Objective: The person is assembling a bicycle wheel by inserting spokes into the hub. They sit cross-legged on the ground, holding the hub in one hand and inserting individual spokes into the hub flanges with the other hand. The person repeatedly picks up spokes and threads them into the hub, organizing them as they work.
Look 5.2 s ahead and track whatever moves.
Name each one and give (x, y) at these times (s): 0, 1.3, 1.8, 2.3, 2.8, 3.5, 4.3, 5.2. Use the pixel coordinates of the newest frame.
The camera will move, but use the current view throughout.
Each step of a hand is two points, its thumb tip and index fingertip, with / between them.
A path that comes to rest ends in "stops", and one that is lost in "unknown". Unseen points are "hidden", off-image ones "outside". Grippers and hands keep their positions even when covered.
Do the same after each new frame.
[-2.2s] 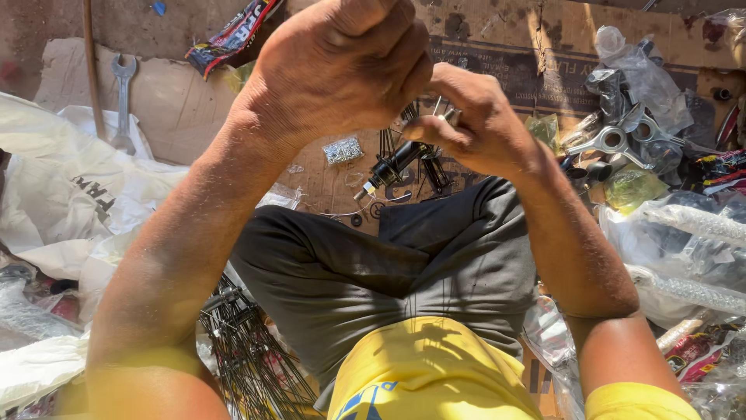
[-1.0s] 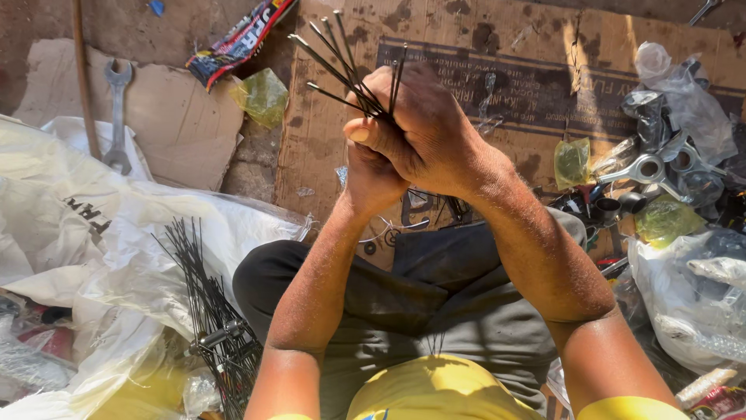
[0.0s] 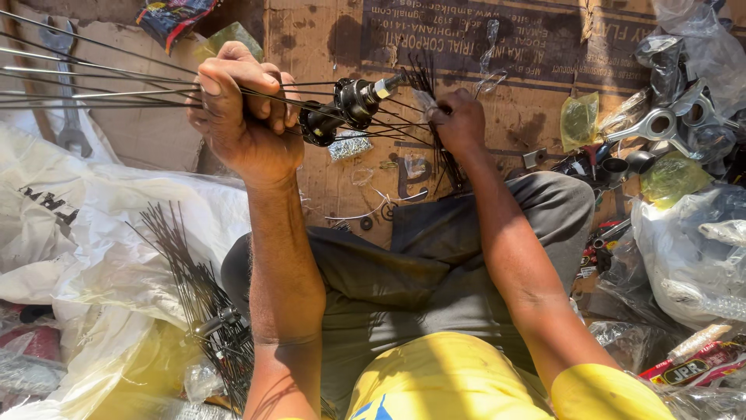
black bicycle hub with threaded spokes: (338, 112) (347, 140) (355, 163) (372, 171) (392, 204) (374, 227) (362, 229) (338, 160)
thick bundle of black spokes: (437, 126) (486, 53) (500, 67) (506, 68) (627, 140) (556, 227) (538, 230) (537, 198)
small clear plastic wrapper with red mark: (425, 104) (566, 32) stops
left hand: (205, 80)/(265, 92) (219, 100)/(270, 122) (209, 114)/(269, 143) (251, 118)/(296, 143) (259, 155)/(306, 176) (238, 191)/(300, 202) (253, 171)/(300, 170) (198, 39)/(245, 64)
right hand: (433, 108)/(440, 100) (475, 67)/(474, 75) (487, 68)/(484, 67) (499, 83)/(503, 82) (576, 137)/(579, 115) (580, 272)/(556, 219) (508, 252)/(497, 218) (544, 241)/(508, 197)

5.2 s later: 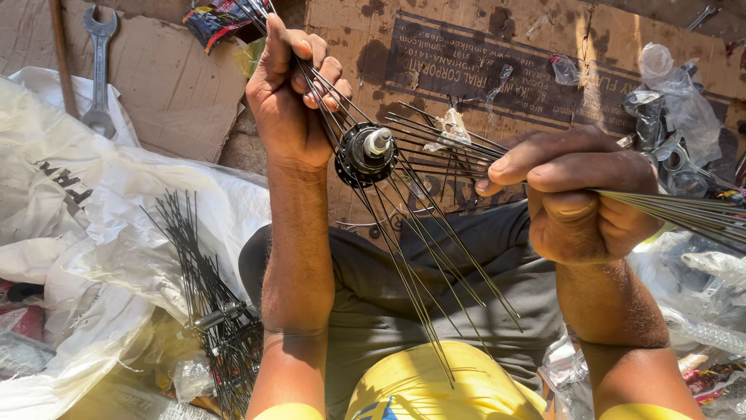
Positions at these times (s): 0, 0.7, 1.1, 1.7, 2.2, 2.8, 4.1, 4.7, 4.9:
black bicycle hub with threaded spokes: (366, 153) (368, 153) (368, 152) (367, 152) (373, 121) (385, 113) (377, 110) stops
thick bundle of black spokes: (559, 182) (554, 165) (549, 151) (487, 130) (608, 139) (549, 174) (496, 130) (498, 122) (519, 124)
left hand: (257, 29)/(299, 54) (260, 31)/(300, 57) (259, 31)/(299, 53) (255, 32)/(297, 56) (220, 60)/(272, 76) (228, 79)/(279, 84) (220, 73)/(267, 76) stops
right hand: (573, 209)/(541, 174) (556, 184)/(528, 154) (564, 168)/(529, 140) (452, 144)/(443, 124) (683, 176)/(662, 140) (533, 171)/(527, 141) (452, 134)/(446, 120) (475, 128)/(466, 112) (493, 123)/(473, 104)

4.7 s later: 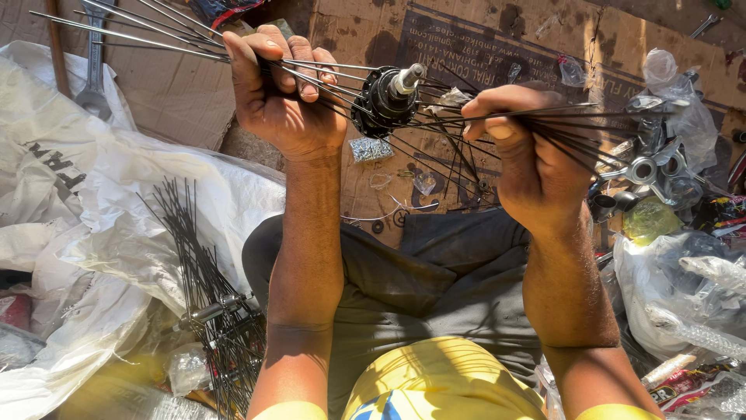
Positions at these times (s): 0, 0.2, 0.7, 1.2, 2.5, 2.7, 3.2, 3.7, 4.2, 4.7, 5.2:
black bicycle hub with threaded spokes: (386, 99) (387, 100) (388, 98) (388, 99) (399, 106) (397, 103) (391, 107) (400, 132) (402, 129) stops
thick bundle of black spokes: (519, 118) (542, 121) (533, 98) (542, 90) (539, 177) (528, 164) (444, 167) (584, 208) (570, 192) (556, 171) (559, 177)
left hand: (222, 51)/(272, 59) (224, 53)/(273, 61) (226, 53)/(275, 62) (224, 55)/(274, 62) (260, 69)/(308, 81) (256, 67)/(305, 77) (254, 64)/(301, 72) (290, 74)/(328, 83) (298, 74)/(331, 88) stops
right hand: (495, 123)/(485, 107) (517, 119)/(493, 99) (500, 96)/(485, 87) (515, 85)/(494, 77) (526, 189)/(508, 155) (507, 176)/(489, 147) (422, 191)/(427, 177) (686, 266)/(664, 209) (642, 231)/(631, 183) (551, 188)/(542, 148) (547, 189)/(539, 151)

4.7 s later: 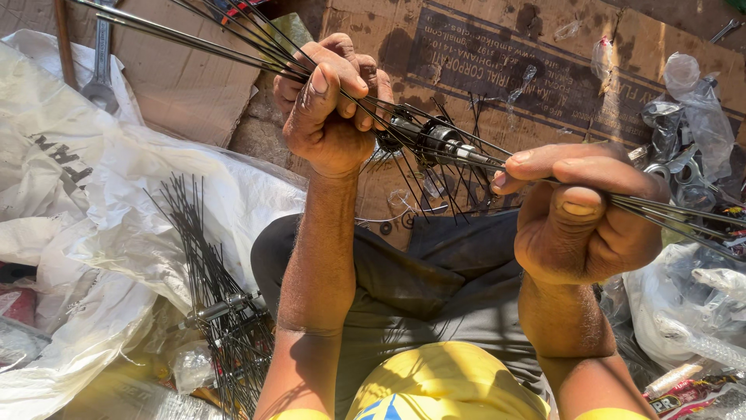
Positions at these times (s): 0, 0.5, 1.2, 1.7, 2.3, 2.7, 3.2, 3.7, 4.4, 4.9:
thick bundle of black spokes: (589, 191) (592, 198) (570, 160) (553, 145) (639, 180) (637, 176) (573, 140) (694, 176) hidden hidden
thin bundle of black spokes: (472, 131) (472, 131) (472, 131) (472, 131) (472, 131) (472, 131) (472, 131) (472, 131) (472, 131) (457, 140)
left hand: (315, 78)/(350, 92) (317, 77)/(348, 92) (315, 75)/(346, 88) (319, 68)/(354, 83) (292, 62)/(333, 79) (270, 58)/(325, 85) (271, 55)/(327, 84) (272, 51)/(327, 83) (272, 38)/(326, 72) (281, 33)/(332, 69)
right hand: (582, 209)/(573, 164) (578, 210)/(570, 168) (508, 154)/(516, 137) (500, 170)/(541, 95) (677, 195)/(659, 152) (666, 195)/(654, 153) (538, 127)/(546, 117) (670, 194)/(672, 141) (549, 96)/(552, 88) (444, 141)/(448, 126)

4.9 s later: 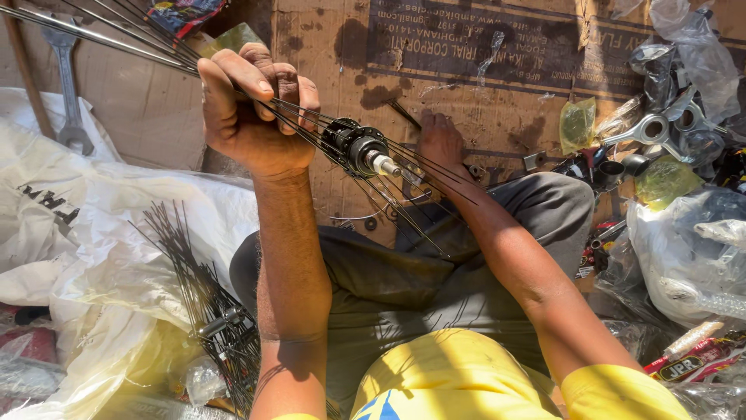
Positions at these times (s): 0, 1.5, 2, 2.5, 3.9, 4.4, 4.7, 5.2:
black bicycle hub with threaded spokes: (353, 147) (354, 143) (355, 140) (355, 150) (361, 168) (358, 173) (364, 176) (366, 170)
thin bundle of black spokes: (425, 132) (513, 321) (510, 300) (431, 255) (506, 283) (405, 309) (507, 326) (487, 295)
left hand: (194, 71)/(255, 97) (184, 95)/(246, 111) (189, 105)/(248, 112) (199, 84)/(256, 104) (229, 66)/(274, 99) (220, 97)/(271, 116) (228, 99)/(278, 122) (233, 93)/(281, 113)
right hand: (425, 128)/(426, 113) (503, 234)/(495, 201) (507, 212)/(490, 188) (420, 186)/(427, 174) (443, 210)/(440, 189) (460, 224)/(445, 208) (520, 250)/(505, 207) (478, 211)/(475, 185)

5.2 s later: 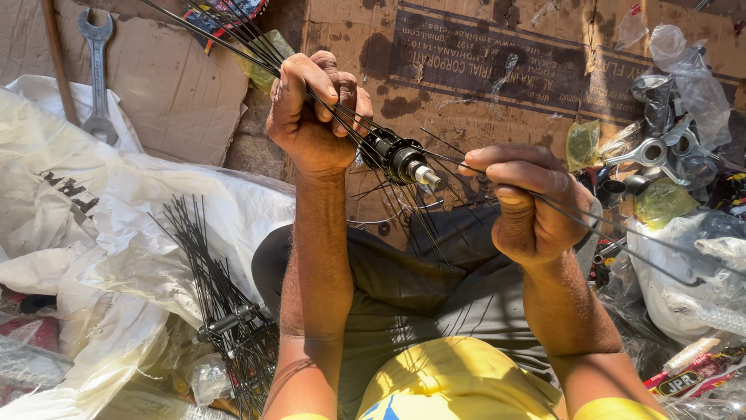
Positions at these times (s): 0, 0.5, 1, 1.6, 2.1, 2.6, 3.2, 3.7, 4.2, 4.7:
black bicycle hub with threaded spokes: (394, 155) (398, 155) (396, 154) (398, 155) (426, 162) (465, 165) (481, 154) (554, 153) (564, 161) (498, 134)
thin bundle of black spokes: (554, 204) (525, 201) (573, 207) (551, 219) (566, 248) (609, 288) (563, 241) (615, 243) (662, 285) (616, 269)
left hand: (278, 75)/(320, 97) (287, 67)/(329, 92) (289, 66)/(332, 84) (297, 68)/(335, 99) (321, 79)/(364, 103) (387, 58)/(413, 91) (420, 32)/(453, 50) (511, 63)/(533, 70) (523, 54)/(543, 48) (454, 22)/(472, 4)
right hand: (507, 186)/(501, 165) (465, 174)/(464, 152) (522, 195)/(519, 171) (503, 200)/(497, 177) (527, 232)/(531, 216) (569, 249)/(587, 240) (537, 222)/(567, 206) (580, 204)/(618, 191) (625, 236)/(664, 231) (594, 234)/(625, 217)

